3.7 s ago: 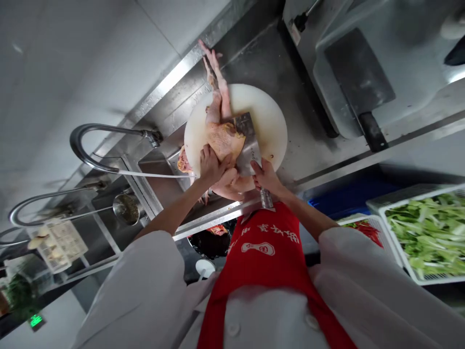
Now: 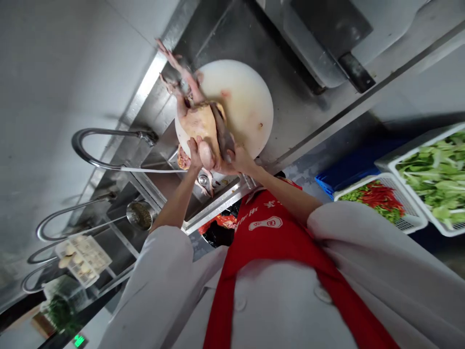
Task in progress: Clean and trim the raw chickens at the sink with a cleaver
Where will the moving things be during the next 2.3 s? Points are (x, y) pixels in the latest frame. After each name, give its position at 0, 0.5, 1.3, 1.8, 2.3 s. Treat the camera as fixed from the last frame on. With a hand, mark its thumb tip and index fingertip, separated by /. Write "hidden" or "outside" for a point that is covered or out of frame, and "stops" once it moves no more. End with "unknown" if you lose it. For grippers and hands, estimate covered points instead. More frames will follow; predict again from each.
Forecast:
steel cleaver with a metal handle: (225, 139) (276, 136) (268, 112) (245, 102) hidden
right hand: (228, 151)/(229, 145) (281, 150)/(282, 153) (276, 118)/(280, 121) (251, 116)/(256, 119) unknown

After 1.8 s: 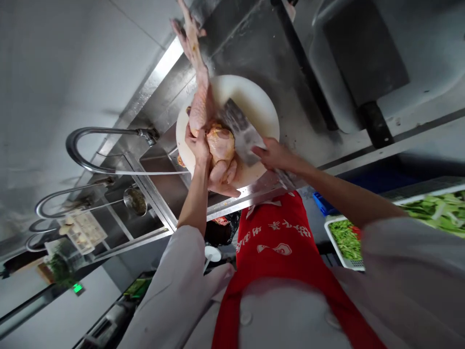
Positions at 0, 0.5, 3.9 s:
whole raw chicken: (219, 143) (215, 147) (223, 160)
steel cleaver with a metal handle: (248, 137) hidden (261, 177)
left hand: (202, 129)/(197, 120) (194, 134)/(189, 124) (205, 144)/(201, 142)

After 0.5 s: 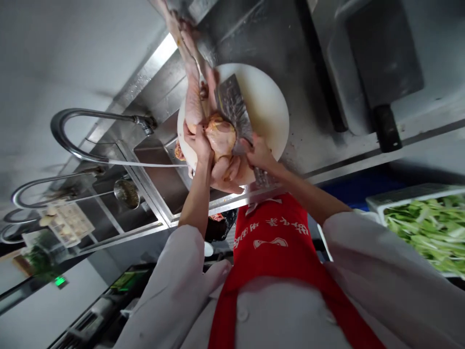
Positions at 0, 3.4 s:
whole raw chicken: (219, 138) (230, 152)
left hand: (198, 122)/(192, 111) (212, 133)/(208, 131)

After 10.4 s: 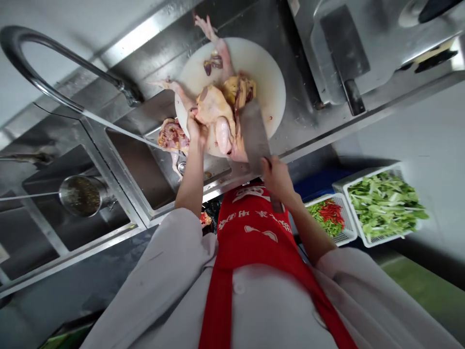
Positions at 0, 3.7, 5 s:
whole raw chicken: (221, 109) (224, 115) (221, 135)
steel cleaver with a metal handle: (256, 142) (274, 92) (274, 92)
left hand: (196, 102)/(204, 104) (264, 152)/(261, 156) (259, 143)/(258, 147)
right hand: (261, 154)/(261, 158) (237, 99)/(236, 84) (213, 139)/(209, 145)

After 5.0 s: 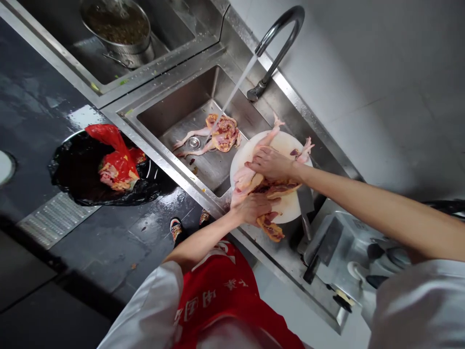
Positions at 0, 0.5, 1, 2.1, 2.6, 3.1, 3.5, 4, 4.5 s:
whole raw chicken: (266, 176) (264, 182) (262, 183) (291, 190) (294, 191) (282, 181) (270, 178) stops
steel cleaver with a metal handle: (304, 208) (304, 208) (304, 208) (305, 196) (332, 220) (262, 193) (263, 208) (248, 207) (247, 205)
left hand: (274, 214)/(268, 214) (261, 231)/(248, 229) (259, 230)/(248, 227) (259, 200)/(242, 205) (264, 209)/(246, 217) (257, 228)/(235, 225) (242, 239)/(226, 232) (240, 233)/(224, 228) (230, 231)/(217, 226)
right hand: (258, 169)/(248, 166) (267, 173)/(253, 166) (266, 175)/(259, 166) (300, 224)/(308, 216) (300, 238)/(293, 228) (241, 215)/(240, 213) (241, 228)/(239, 227) (233, 226)/(230, 225) (234, 221)/(232, 219)

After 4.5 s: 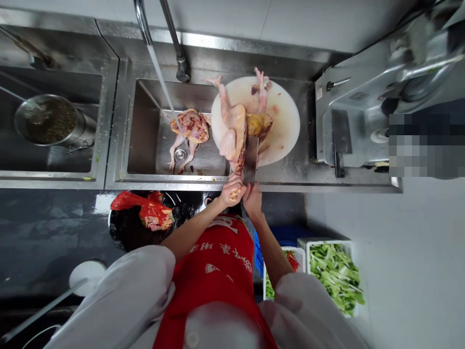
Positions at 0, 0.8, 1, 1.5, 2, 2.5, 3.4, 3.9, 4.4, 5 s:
whole raw chicken: (244, 128) (247, 128) (249, 127) (255, 125) (254, 128) (249, 132) stops
steel cleaver with a metal handle: (251, 163) (268, 191) (256, 204) (249, 157) (234, 193) (276, 207) (275, 171) (264, 153) (263, 165) (235, 169)
left hand: (247, 188)/(238, 193) (292, 160)/(275, 160) unknown
right hand: (250, 181)/(249, 182) (261, 210)/(258, 212) (253, 221)/(250, 224) (239, 178)/(239, 177) (229, 210)/(227, 212) (272, 228)/(271, 231) (290, 181)/(289, 180) (283, 166)/(284, 168) (279, 170)/(280, 171) (260, 169)/(262, 168)

